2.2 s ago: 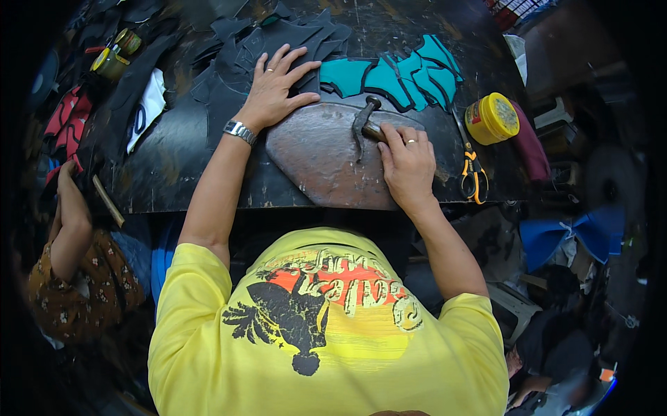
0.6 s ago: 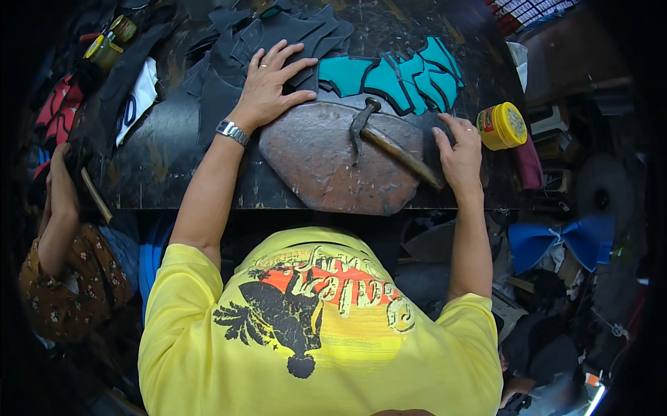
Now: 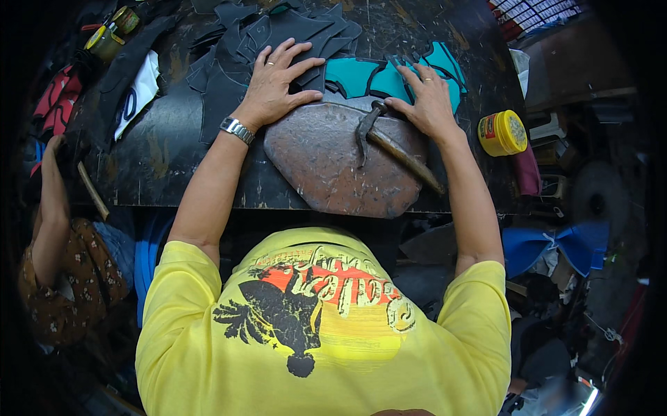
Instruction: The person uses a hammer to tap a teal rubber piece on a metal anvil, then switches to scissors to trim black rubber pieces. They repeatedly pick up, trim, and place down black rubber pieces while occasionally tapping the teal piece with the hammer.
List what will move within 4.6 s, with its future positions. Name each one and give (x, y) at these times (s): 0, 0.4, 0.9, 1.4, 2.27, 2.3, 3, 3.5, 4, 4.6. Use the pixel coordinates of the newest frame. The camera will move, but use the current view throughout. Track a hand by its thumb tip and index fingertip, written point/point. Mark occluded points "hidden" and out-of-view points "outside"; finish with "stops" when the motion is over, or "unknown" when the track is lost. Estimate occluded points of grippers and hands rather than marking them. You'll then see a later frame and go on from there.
orange and black scissors: (468, 177) (468, 177) (468, 177) (468, 177) (468, 177) (468, 177) (471, 179) (475, 181) (489, 185) (356, 231)
black and teal rubber piece: (388, 81) (393, 91) (400, 95) (404, 95) (375, 120) (366, 122) (343, 129) (318, 128) (313, 138) (311, 136)
right hand: (391, 100)/(403, 68) (394, 111)/(405, 78) (402, 114)/(418, 85) (412, 94)/(423, 80) (399, 122)/(400, 116) (391, 131)/(392, 125) (458, 200)/(473, 205) (468, 206)/(481, 203) (459, 216)/(470, 189) (367, 266)/(356, 241)

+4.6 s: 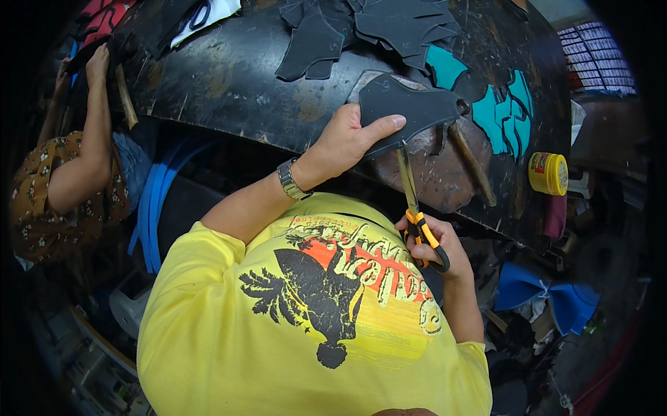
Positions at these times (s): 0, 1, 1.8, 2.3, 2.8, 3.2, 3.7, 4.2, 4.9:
black and teal rubber piece: (401, 108) (400, 108) (392, 103) (391, 119) (391, 119) (391, 119) (391, 119) (396, 115) (397, 118)
small stack of black rubber pieces: (312, 45) (312, 45) (312, 45) (314, 41) (326, 39) (334, 8) (337, 12) (318, 12) (318, 12)
left hand: (401, 121)/(404, 126) (399, 118)/(402, 127) (385, 113)/(376, 111) (317, 70)/(298, 33) (319, 61)/(319, 36) (319, 22)/(323, 6) outside (377, 135)/(387, 100) (378, 136)/(392, 109)
right hand: (411, 252)/(399, 225) (404, 248)/(400, 222) (400, 239)/(405, 216) (401, 238)/(406, 219) (400, 238)/(404, 221) (400, 236)/(404, 220) (400, 235)/(405, 219) (405, 234)/(406, 222) (416, 233)/(408, 226)

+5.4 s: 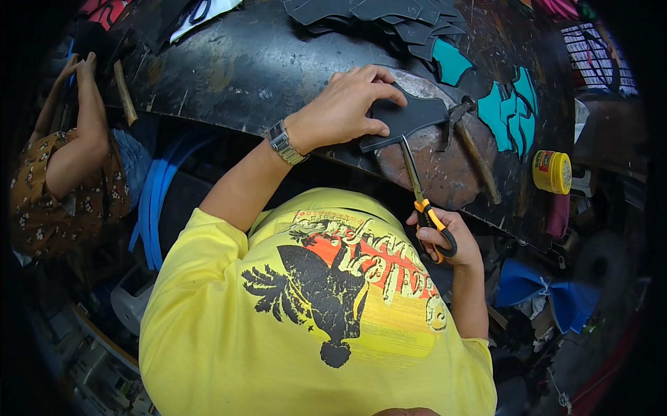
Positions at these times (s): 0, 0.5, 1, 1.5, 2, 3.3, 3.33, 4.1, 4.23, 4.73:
orange and black scissors: (422, 205) (428, 205) (440, 160) (439, 159) (439, 159) (420, 211) (420, 211) (417, 210) stops
black and teal rubber piece: (403, 114) (405, 113) (328, 61) stops
black and teal rubber piece: (494, 112) (494, 112) (494, 112) (497, 104) (523, 109) (394, 102) (394, 102) (392, 102) (392, 101) (386, 99)
left hand: (381, 130)/(399, 101) (379, 117)/(387, 97) (386, 146)/(404, 122) (400, 162)/(414, 153) (409, 147)/(421, 127) (383, 118)/(389, 111) (384, 119)/(389, 112) (383, 118)/(388, 114) (382, 117)/(387, 114) (378, 114)/(381, 108)
right hand: (416, 230)/(411, 222) (412, 235)/(422, 216) (457, 191)/(468, 158) (489, 120)/(496, 110) (526, 120)/(525, 116) (431, 254)/(419, 227) (430, 254)/(420, 228) (433, 246)/(422, 226) (428, 243)/(422, 226) (415, 240)/(426, 231)

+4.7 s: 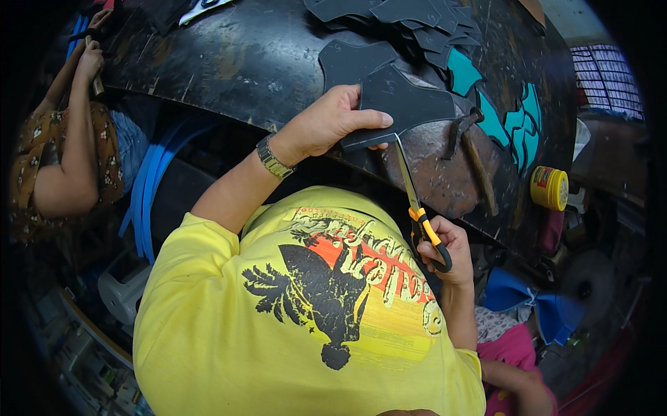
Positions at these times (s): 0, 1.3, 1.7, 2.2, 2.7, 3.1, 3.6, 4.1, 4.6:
orange and black scissors: (417, 213) (448, 172) (448, 172) (445, 173) (430, 211) (420, 215) stops
black and teal rubber piece: (398, 103) (358, 63) stops
black and teal rubber piece: (490, 120) (485, 118) (479, 142) (433, 120) (418, 106) stops
left hand: (390, 118)/(392, 112) (404, 144)/(416, 130) (410, 117)/(418, 155) (407, 144)/(405, 146) (395, 126)/(408, 113) (395, 125)/(409, 115) stops
right hand: (413, 245)/(424, 237) (483, 130)/(495, 118) (491, 143)/(494, 136) (458, 203)/(469, 185) (430, 248)/(434, 232) (423, 253)/(420, 234) (421, 247)/(421, 234) stops

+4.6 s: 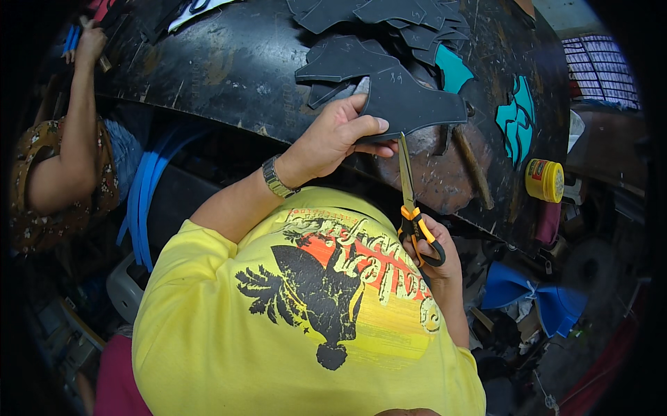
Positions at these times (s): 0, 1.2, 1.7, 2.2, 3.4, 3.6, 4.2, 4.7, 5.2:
orange and black scissors: (411, 212) (447, 176) (437, 173) (437, 173) (437, 173) (437, 173) (437, 173) (433, 171) (431, 217)
black and teal rubber piece: (404, 101) (347, 52) stops
black and teal rubber piece: hidden (519, 138) (517, 134) (526, 151) (525, 164) (525, 177) (492, 214) (412, 138) (387, 129)
left hand: (384, 121)/(398, 116) (338, 72)/(321, 56) (382, 167)/(392, 153) (384, 170)/(392, 161) (494, 163)/(492, 151) (487, 166)/(488, 155) (488, 197)/(499, 163) (402, 134)/(403, 115) (390, 138)/(394, 125)
right hand: (412, 243)/(411, 229) (451, 212)/(463, 201) (514, 132)/(525, 128) (536, 147)/(541, 141) (526, 184)/(531, 187) (528, 195)/(532, 199) (498, 207)/(502, 197) (448, 202)/(457, 184) (428, 251)/(420, 226)

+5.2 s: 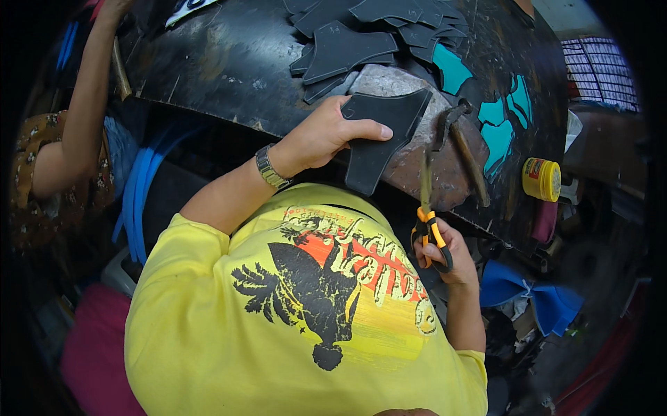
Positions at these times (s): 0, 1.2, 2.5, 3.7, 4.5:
orange and black scissors: (426, 214) (421, 222) (418, 227) (511, 187) (539, 145)
black and teal rubber piece: (382, 125) (380, 136) (382, 140) hidden (337, 63)
black and teal rubber piece: (497, 141) (497, 141) (497, 141) (497, 141) (511, 135)
left hand: (386, 133)/(390, 121) (383, 147)/(387, 133) (382, 148)/(394, 130) (381, 78)/(393, 39) (440, 169)/(447, 159)
right hand: (424, 248)/(416, 223) (427, 255)/(417, 234) (425, 257)/(412, 234) (487, 203)/(498, 206) (510, 151)/(524, 152)

